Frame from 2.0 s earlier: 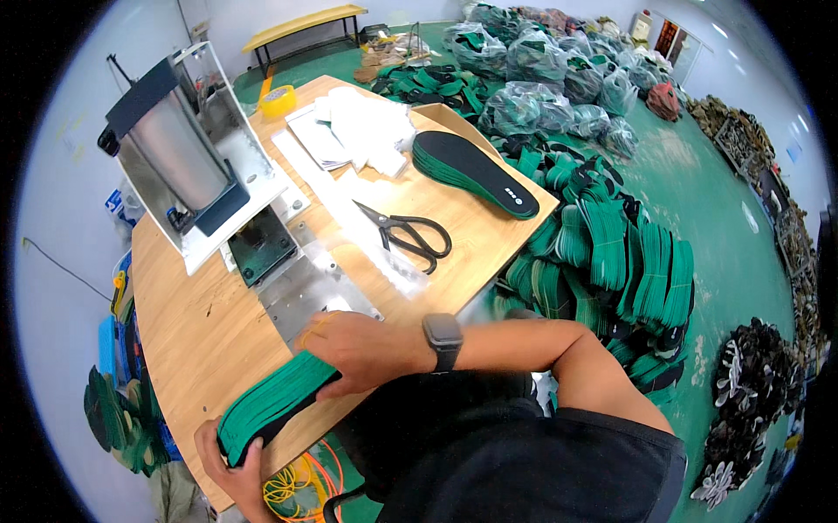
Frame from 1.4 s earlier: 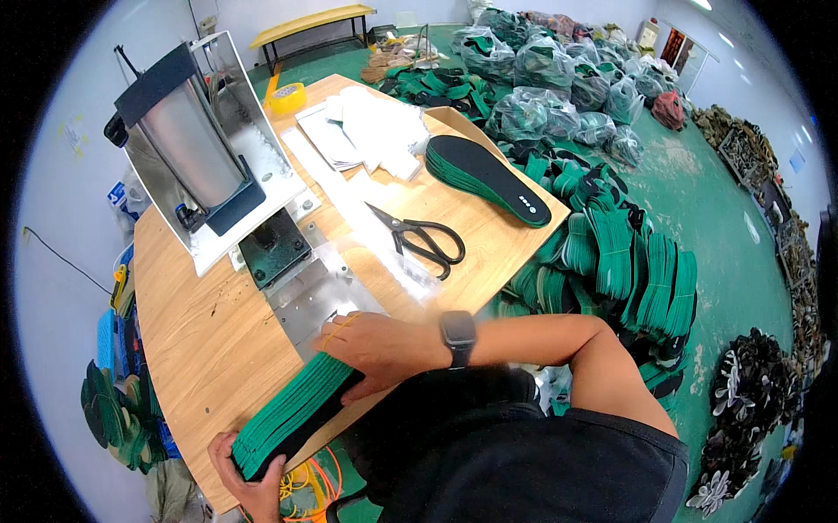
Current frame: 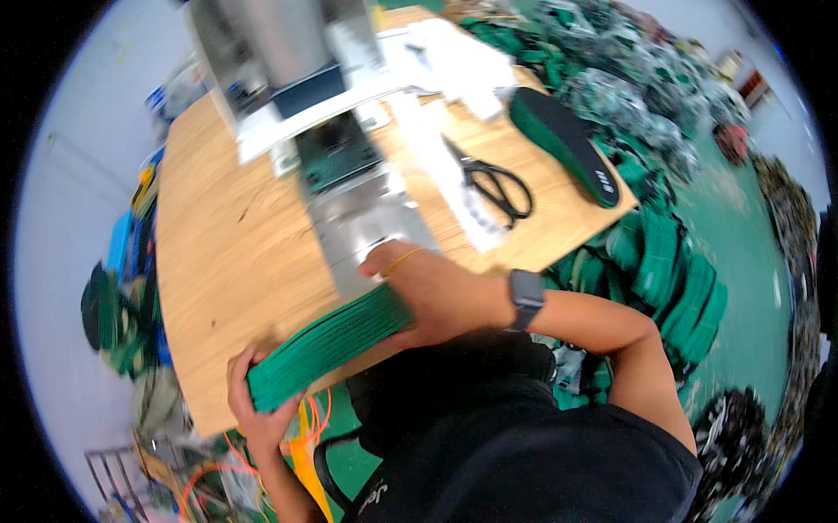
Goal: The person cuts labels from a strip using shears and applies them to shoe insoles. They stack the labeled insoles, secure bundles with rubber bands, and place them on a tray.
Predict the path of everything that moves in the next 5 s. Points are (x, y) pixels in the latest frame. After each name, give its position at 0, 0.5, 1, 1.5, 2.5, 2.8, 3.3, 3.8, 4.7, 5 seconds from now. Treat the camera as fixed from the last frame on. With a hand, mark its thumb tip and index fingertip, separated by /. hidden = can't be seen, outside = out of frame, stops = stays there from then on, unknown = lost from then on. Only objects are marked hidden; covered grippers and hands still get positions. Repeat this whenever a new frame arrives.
stack of black and green insoles: (330, 344) (332, 321) (340, 320) (332, 317) (325, 316) (327, 311) (327, 315) (301, 256) (302, 249) (302, 249)
short translucent label strip: (475, 209) (475, 209) (475, 209) (475, 209) (475, 209) (475, 209) (475, 209) (475, 209) (475, 209) (490, 235)
left hand: (295, 391)/(253, 352) (294, 375)/(249, 336) (297, 378)/(257, 333) (286, 369)/(246, 332) (292, 384)/(248, 320) (289, 385)/(249, 319) (293, 381)/(224, 312) (260, 318)/(213, 243) (233, 322)/(219, 298) (423, 274)/(428, 290)
right hand: (388, 338)/(370, 277) (408, 314)/(382, 260) (422, 304)/(393, 247) (420, 300)/(396, 246) (414, 301)/(383, 243) (418, 297)/(389, 243) (425, 301)/(406, 234) (386, 246)/(385, 199) (458, 191)/(471, 169) (475, 201)/(480, 224)

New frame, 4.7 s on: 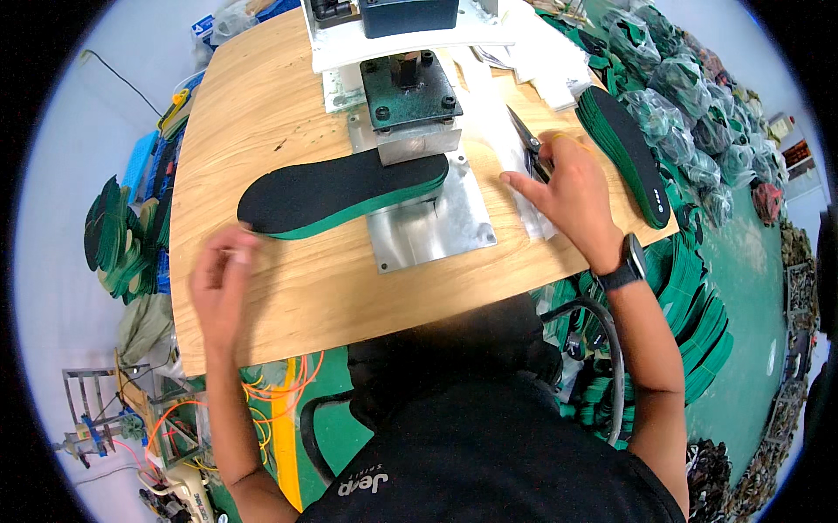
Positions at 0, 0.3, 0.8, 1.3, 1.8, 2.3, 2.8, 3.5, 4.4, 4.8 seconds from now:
black shears: (534, 149) (534, 149) (538, 161) (557, 286) (556, 313) (564, 330) (602, 315) (579, 166) stops
short translucent label strip: (534, 209) (549, 224) (473, 277) (452, 286) (474, 313) (483, 330) (469, 302) (468, 331) (421, 213) (422, 218)
left hand: (249, 256)/(238, 227) (474, 246)/(471, 264) (481, 259)/(482, 262) (454, 249)/(470, 258) (493, 276)/(496, 289) (507, 300)/(502, 317) (486, 300)/(488, 302) (463, 296)/(481, 289) (368, 203)/(350, 154) (369, 204)/(348, 156)
right hand: (522, 170)/(539, 152) (542, 184)/(540, 209) (552, 185)/(565, 162) (564, 342)/(546, 264) (575, 375)/(541, 293) (578, 388)/(543, 315) (589, 361)/(593, 299) (479, 332)/(481, 309) (432, 181)/(431, 197) (432, 182)/(427, 196)

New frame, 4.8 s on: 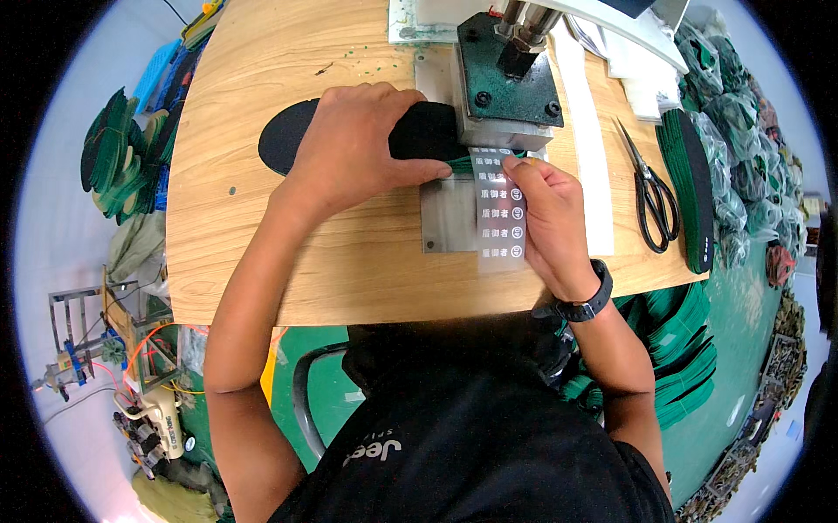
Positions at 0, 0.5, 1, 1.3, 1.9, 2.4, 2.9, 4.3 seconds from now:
short translucent label strip: (499, 207) (498, 201) (532, 195) (506, 195) (501, 201) (568, 226) (505, 183) (495, 173)
left hand: (430, 165)/(416, 101) (403, 155)/(405, 119) (357, 118)/(372, 106) (375, 123)/(375, 120) (434, 171)/(425, 108) (410, 140)/(411, 98) (359, 97)/(360, 106) (354, 93)/(357, 102)
right hand: (512, 163)/(504, 177) (512, 171)/(503, 195) (551, 168)/(539, 181) (520, 172)/(510, 192) (520, 168)/(510, 194) (589, 199)/(571, 200) (517, 174)/(508, 197) (513, 180)/(506, 203)

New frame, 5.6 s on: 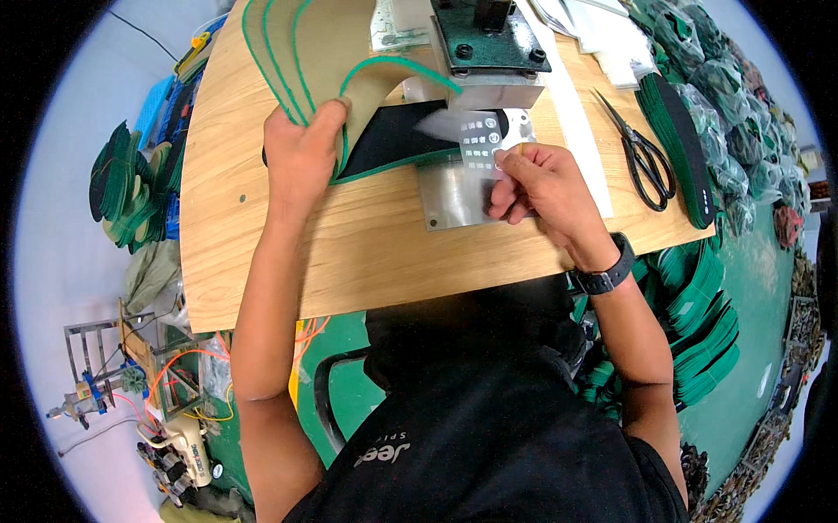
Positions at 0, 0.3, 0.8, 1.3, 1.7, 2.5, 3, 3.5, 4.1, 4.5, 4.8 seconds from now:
stack of black and green insoles: (371, 128) (370, 127) (374, 125) (385, 129) (372, 124) (374, 124) (382, 127) (359, 130) (377, 128) (380, 126) (394, 134)
short translucent label strip: (481, 143) (486, 138) (475, 147) (506, 146) (484, 130) (478, 142) (531, 151) (472, 129) (509, 140) (470, 129) (529, 112)
left hand: (339, 95)/(341, 106) (345, 104)/(341, 103) (358, 111)/(354, 112) (409, 156)/(386, 112) (365, 113)/(355, 116) (394, 137)/(373, 104) (390, 139)/(373, 130) (342, 118)/(335, 123) (386, 139)/(362, 105) (397, 144)/(376, 100) (405, 163)/(397, 88)
right hand: (503, 154)/(501, 178) (506, 150)/(504, 176) (496, 148)/(499, 174) (527, 149)/(521, 168) (505, 141)/(503, 161) (494, 139)/(497, 160) (552, 135)/(540, 145) (495, 138)/(494, 157) (519, 145)/(513, 157) (491, 166)/(488, 136) (489, 141)/(492, 139)

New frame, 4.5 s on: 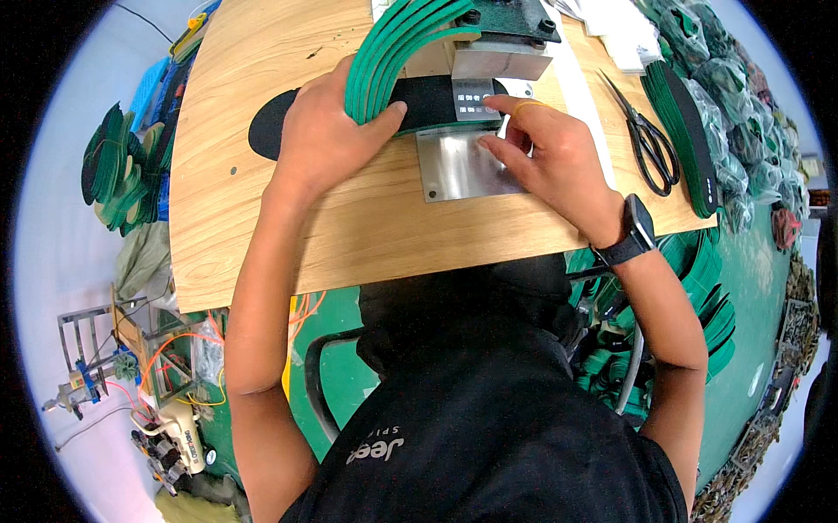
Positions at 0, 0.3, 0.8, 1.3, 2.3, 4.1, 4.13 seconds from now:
stack of black and green insoles: (380, 94) (394, 103) (383, 93) (344, 93) (352, 85) (356, 95) (349, 94)
short translucent label strip: (474, 101) (538, 85) (634, 76) (474, 96) (483, 93) stops
left hand: (398, 113)/(376, 68) (405, 134)/(399, 57) (380, 111)/(367, 92) (334, 90)/(324, 83) stops
right hand: (495, 138)/(492, 107) (494, 113)/(496, 111) (656, 95)/(661, 90) (486, 121)/(502, 132) (490, 151)/(485, 133) (601, 186)/(607, 145) (602, 170)/(607, 131)

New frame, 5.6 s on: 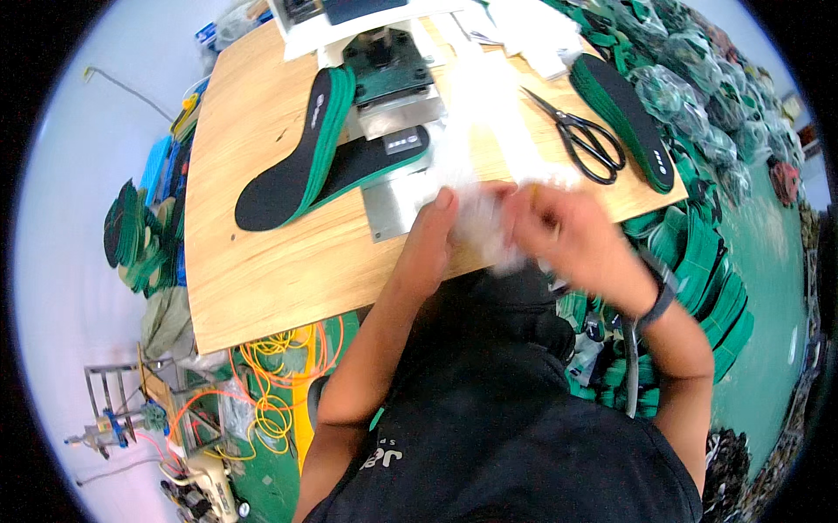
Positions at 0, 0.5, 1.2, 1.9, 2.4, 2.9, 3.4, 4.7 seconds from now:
black shears: (577, 133) (577, 133) (531, 264) (527, 280) (528, 290) (585, 147) (582, 134) (582, 134)
long translucent label strip: (482, 216) (379, 257) (424, 246) (458, 273) (463, 291) (540, 292) (463, 259) (376, 312)
left hand: (447, 188)/(481, 178) (337, 209)/(394, 190) (409, 221)/(419, 226) (459, 236)/(464, 243) (469, 258)/(471, 269) (534, 290)/(527, 285) (409, 231)/(405, 214) (324, 176)/(316, 140)
right hand: (514, 214)/(508, 212) (589, 210)/(602, 185) (540, 334)/(529, 239) (546, 357)/(517, 264) (540, 355)/(527, 274) (592, 165)/(607, 141) (472, 291)/(473, 271) (414, 324)/(413, 315)

